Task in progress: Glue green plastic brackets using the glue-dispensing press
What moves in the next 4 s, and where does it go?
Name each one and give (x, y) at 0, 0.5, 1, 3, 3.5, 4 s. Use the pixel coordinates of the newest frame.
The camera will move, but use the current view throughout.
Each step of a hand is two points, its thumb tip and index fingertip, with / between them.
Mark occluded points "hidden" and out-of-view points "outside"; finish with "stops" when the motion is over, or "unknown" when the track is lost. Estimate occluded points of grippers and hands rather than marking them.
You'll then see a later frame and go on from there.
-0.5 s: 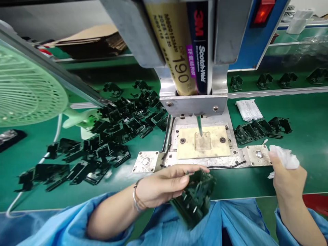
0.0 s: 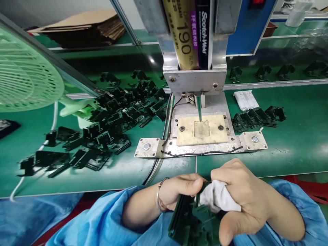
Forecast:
white wiping cloth: (218, 197) (272, 180) (214, 188) hidden (268, 143) (271, 142)
green plastic bracket: (195, 222) (191, 181) (205, 177) hidden hidden hidden
left hand: (203, 186)/(209, 206) (191, 213)/(184, 160) (204, 201)/(196, 159) unknown
right hand: outside/(234, 207) (257, 184)/(263, 179) (214, 178)/(221, 197) unknown

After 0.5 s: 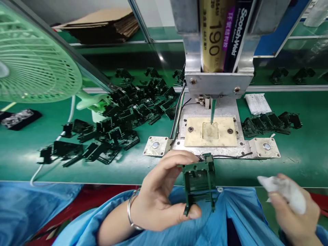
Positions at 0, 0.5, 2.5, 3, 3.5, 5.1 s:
white wiping cloth: (285, 191) (224, 194) hidden (280, 150) (282, 149) hidden
green plastic bracket: (199, 184) (214, 181) hidden hidden hidden hidden
green plastic bracket: hidden hidden hidden hidden (200, 144) (200, 131)
left hand: (203, 221)/(198, 165) (215, 208)/(209, 164) unknown
right hand: (268, 194)/(274, 189) (224, 184)/(230, 205) unknown

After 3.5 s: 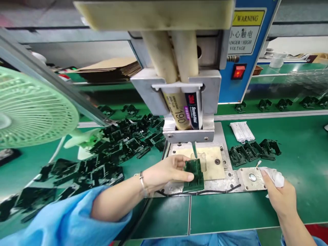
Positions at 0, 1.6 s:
green plastic bracket: (194, 175) (194, 159)

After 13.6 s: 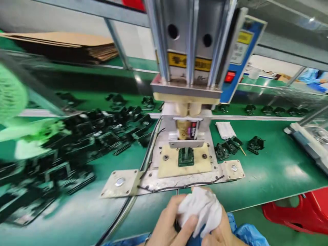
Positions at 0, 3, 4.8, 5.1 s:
white wiping cloth: (201, 209) outside hidden hidden
green plastic bracket: (186, 156) (191, 224) hidden hidden
left hand: (194, 216)/(196, 212) outside/(191, 210) unknown
right hand: outside/(188, 197) (209, 244)/outside unknown

